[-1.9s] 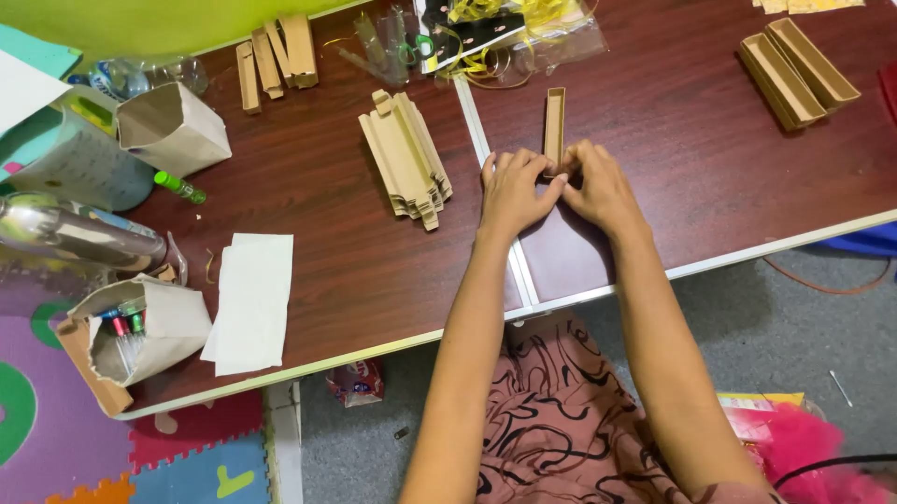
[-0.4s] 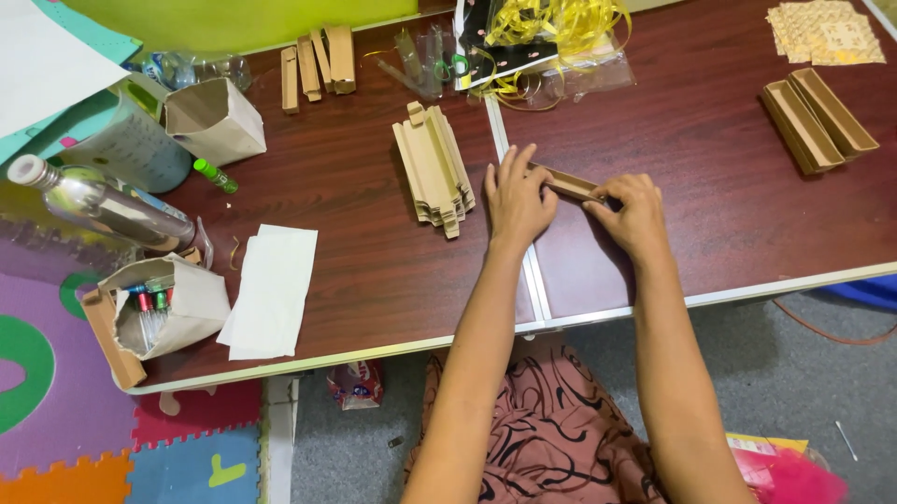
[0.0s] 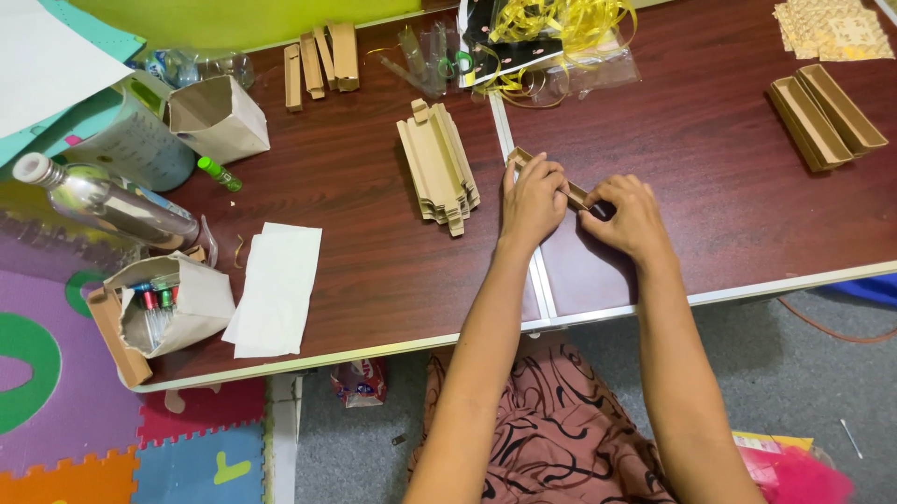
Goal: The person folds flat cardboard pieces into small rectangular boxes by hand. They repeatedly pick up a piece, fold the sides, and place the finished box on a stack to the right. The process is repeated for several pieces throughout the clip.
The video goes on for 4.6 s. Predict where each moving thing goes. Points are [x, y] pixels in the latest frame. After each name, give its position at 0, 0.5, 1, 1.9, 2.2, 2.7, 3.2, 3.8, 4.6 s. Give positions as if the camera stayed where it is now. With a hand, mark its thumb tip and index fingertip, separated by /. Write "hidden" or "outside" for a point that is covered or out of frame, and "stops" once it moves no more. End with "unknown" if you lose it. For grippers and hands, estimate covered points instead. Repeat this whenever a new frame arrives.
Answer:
small brown cardboard box: [555, 181] [578, 162] [592, 182] [548, 179] [564, 168] [598, 166] [589, 182] [585, 193] [565, 177]
left hand: [558, 196]/[563, 198] [578, 191]/[579, 185] [556, 198]/[558, 194] [571, 207]/[576, 202] [571, 200]/[577, 195] [578, 200]/[577, 195] [552, 190]/[558, 183] [575, 201]/[578, 197] [561, 190]/[567, 187]
right hand: [579, 216]/[587, 207] [578, 214]/[586, 195] [616, 191]/[626, 180] [580, 211]/[590, 209] [582, 212]/[593, 208] [595, 205]/[600, 189] [628, 196]/[626, 191] [600, 207]/[601, 203] [588, 213]/[599, 210]

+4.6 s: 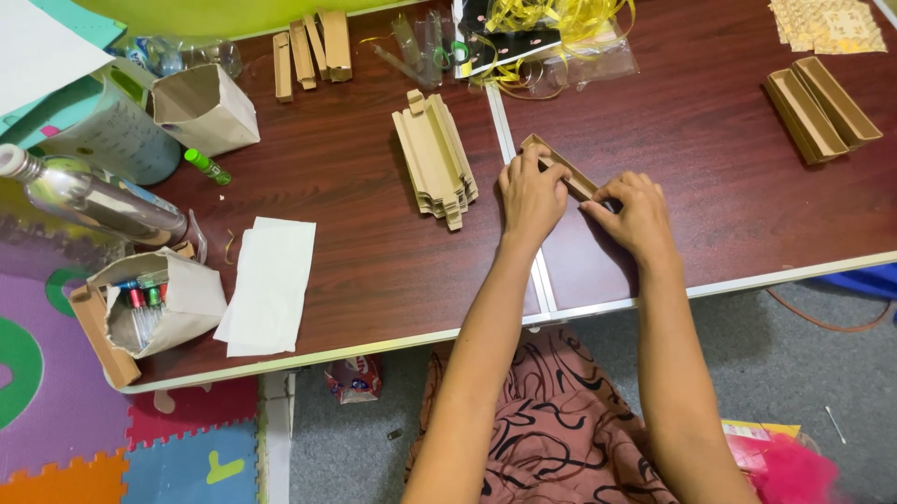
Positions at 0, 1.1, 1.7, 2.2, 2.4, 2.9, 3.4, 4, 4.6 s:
small brown cardboard box: [563, 169] [595, 181] [604, 182] [825, 100] [838, 94] [845, 95] [819, 96] stops
left hand: [558, 183]/[565, 179] [569, 193]/[574, 188] [567, 190]/[580, 168] [568, 185]/[576, 165] [569, 184]/[578, 169] [573, 183]/[583, 171] [569, 183]/[579, 171] [500, 140]/[513, 124] [403, 164]/[406, 168]
right hand: [586, 206]/[597, 203] [611, 193]/[615, 187] [609, 203]/[613, 198] [811, 149]/[815, 152] [835, 136]/[839, 137] [810, 134]/[842, 130] [581, 150]/[592, 127] [569, 161]/[573, 151] [561, 159]/[568, 155]

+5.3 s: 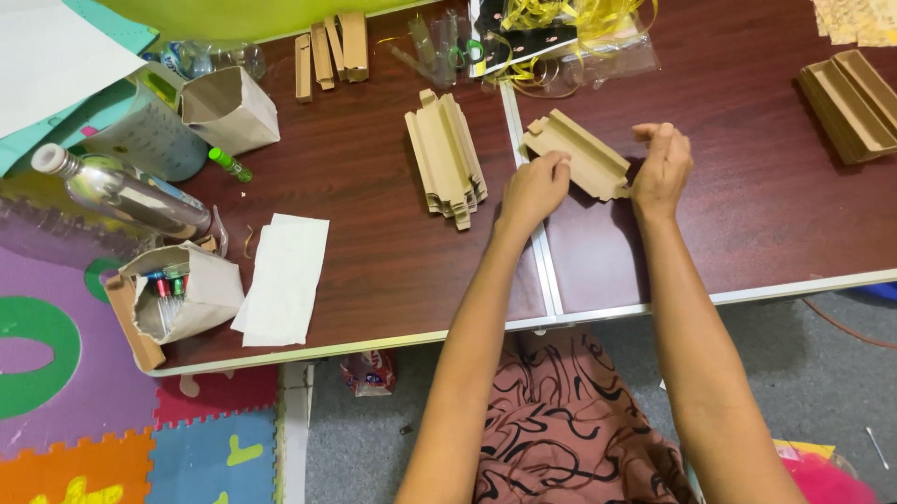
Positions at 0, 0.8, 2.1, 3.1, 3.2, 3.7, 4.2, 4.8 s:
brown cardboard box blank with tabs: [577, 155] [593, 155] [593, 162] [591, 165] stops
left hand: [568, 171]/[572, 167] [582, 192]/[582, 174] [564, 183]/[563, 163] [573, 178]/[578, 171] [575, 178]/[579, 171] [585, 191]/[568, 161] stops
right hand: [666, 129]/[634, 134] [593, 172]/[604, 167] [597, 172]/[599, 173] [597, 167]/[586, 167] [593, 168]/[582, 167] [588, 173]/[579, 160] [588, 172]/[585, 156] [593, 172]/[596, 152]

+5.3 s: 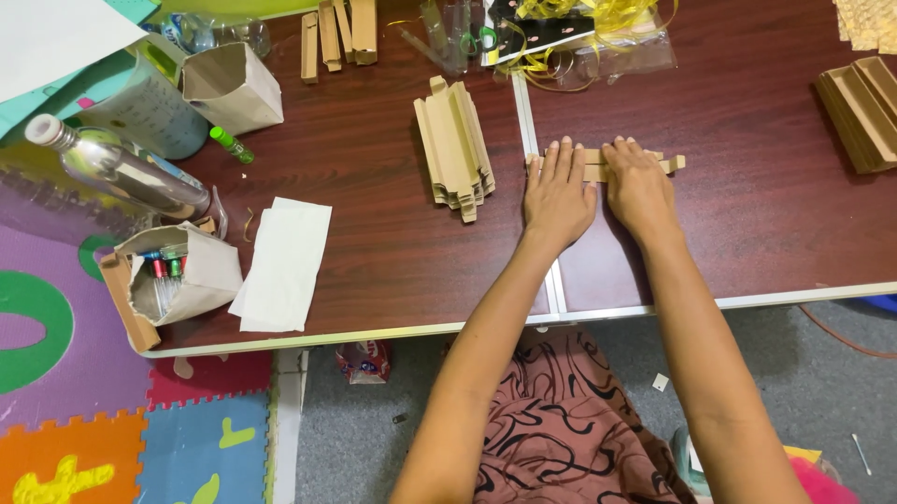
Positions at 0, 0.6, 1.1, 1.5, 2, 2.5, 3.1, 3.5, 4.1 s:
brown cardboard box blank with tabs: [600, 165] [605, 165] [604, 164] [606, 169] [605, 164] [604, 173] [601, 176] [601, 173] [599, 199]
left hand: [593, 186]/[581, 150] [596, 189]/[596, 157] [594, 185]/[584, 150] [593, 185]/[592, 153] [591, 179]/[591, 174] [589, 182]/[584, 183] [587, 181]/[588, 178] [582, 176]/[583, 174] [598, 219]/[606, 187]
right hand: [612, 167]/[604, 149] [602, 172]/[601, 152] [605, 172]/[614, 147] [607, 187]/[608, 165] [615, 173]/[616, 168] [622, 163]/[622, 158] [615, 178]/[617, 171] [611, 180]/[613, 173] [620, 164]/[640, 147]

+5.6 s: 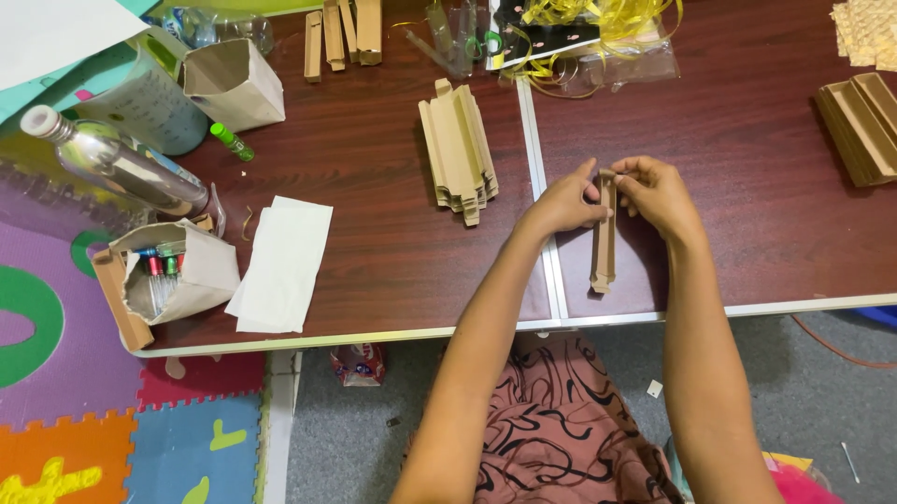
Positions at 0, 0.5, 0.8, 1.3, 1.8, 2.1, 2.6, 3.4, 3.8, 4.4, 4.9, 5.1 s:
brown cardboard box blank with tabs: [605, 230] [603, 234] [603, 236] [605, 236] [610, 237] [622, 233] [612, 167] [597, 214] [592, 226] stops
left hand: [605, 218]/[594, 163] [604, 222]/[607, 177] [606, 218]/[605, 173] [606, 216]/[603, 171] [603, 208]/[605, 173] [587, 197]/[593, 172] [587, 207]/[594, 174] [598, 212]/[597, 169] [590, 206]/[597, 176] [590, 209]/[601, 176] stops
right hand: [618, 181]/[615, 167] [610, 182]/[615, 175] [606, 183]/[606, 177] [610, 183]/[607, 176] [604, 185]/[612, 169] [597, 203]/[610, 185] [655, 159]/[666, 147] [602, 192]/[607, 166] [605, 185]/[608, 173] [611, 174]/[607, 173] [602, 184]/[604, 180] [604, 184]/[603, 178]

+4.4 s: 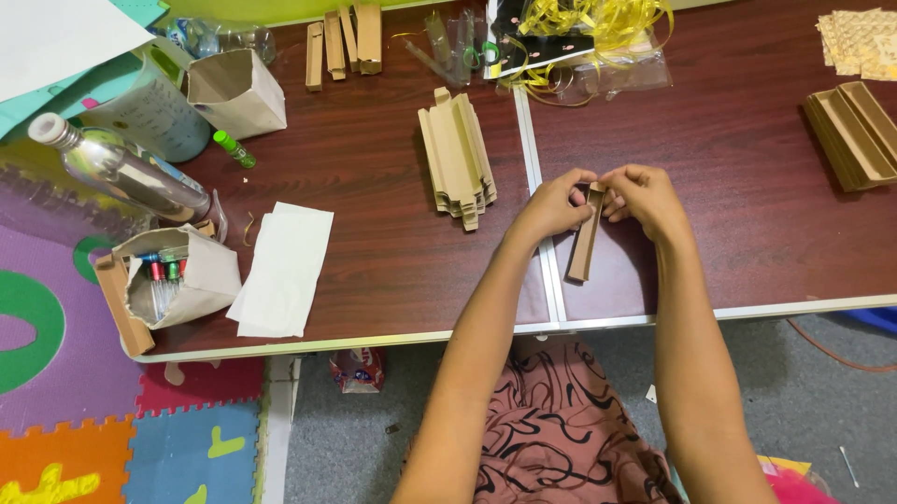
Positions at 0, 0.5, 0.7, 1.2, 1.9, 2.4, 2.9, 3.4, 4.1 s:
brown cardboard box blank with tabs: [586, 232] [588, 235] [591, 236] [591, 233] [594, 198] [582, 185] [590, 185] [583, 186] [572, 165]
left hand: [585, 213]/[595, 181] [590, 216]/[595, 182] [591, 214]/[591, 183] [589, 212]/[588, 180] [563, 195]/[577, 168] [575, 198]/[576, 194] [570, 191]/[570, 189] stops
right hand: [605, 179]/[601, 179] [596, 189]/[598, 185] [598, 189]/[597, 184] [598, 189]/[598, 176] [580, 210]/[587, 185] [586, 197]/[586, 192] [604, 194]/[610, 191] [596, 198]/[610, 197] [585, 218]/[588, 208]

